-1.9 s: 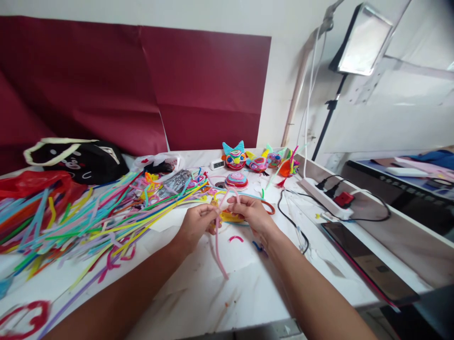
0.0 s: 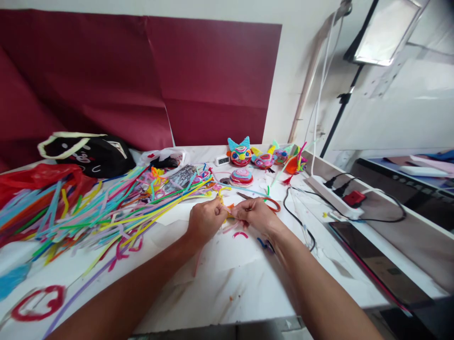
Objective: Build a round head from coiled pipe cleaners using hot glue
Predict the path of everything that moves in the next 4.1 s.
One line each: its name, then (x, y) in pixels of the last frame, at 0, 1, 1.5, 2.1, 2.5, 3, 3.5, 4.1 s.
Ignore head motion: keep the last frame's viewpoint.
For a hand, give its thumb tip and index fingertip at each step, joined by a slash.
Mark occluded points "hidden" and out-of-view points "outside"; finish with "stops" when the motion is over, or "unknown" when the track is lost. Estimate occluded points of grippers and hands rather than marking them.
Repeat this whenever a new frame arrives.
light pink pipe cleaner: (228, 212) (227, 223) (226, 214) (227, 212) (226, 211) (226, 211) (225, 212) (222, 207)
left hand: (221, 209)/(219, 217) (235, 217)/(228, 221) (231, 210)/(226, 215) (233, 214)/(229, 214) (234, 212)/(230, 218) (233, 211)/(229, 218) (231, 213)/(228, 221) (225, 205)/(221, 212)
right hand: (233, 215)/(234, 219) (236, 206)/(237, 206) (230, 208)/(232, 204) (226, 206)/(234, 212) (227, 206)/(235, 212) (227, 207)/(233, 213) (234, 204)/(233, 192) (224, 214)/(224, 216)

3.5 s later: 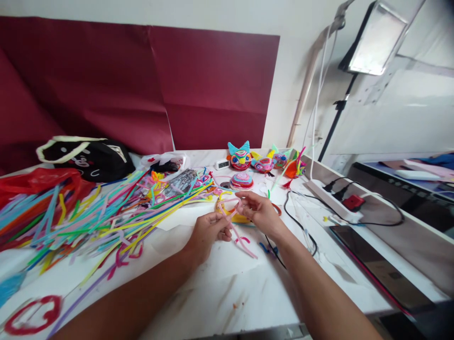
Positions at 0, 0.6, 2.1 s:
left hand: (234, 217)/(231, 226) (228, 209)/(224, 217) (234, 218)/(233, 216)
right hand: (236, 208)/(235, 196) (227, 219)/(226, 221) (231, 209)/(234, 213)

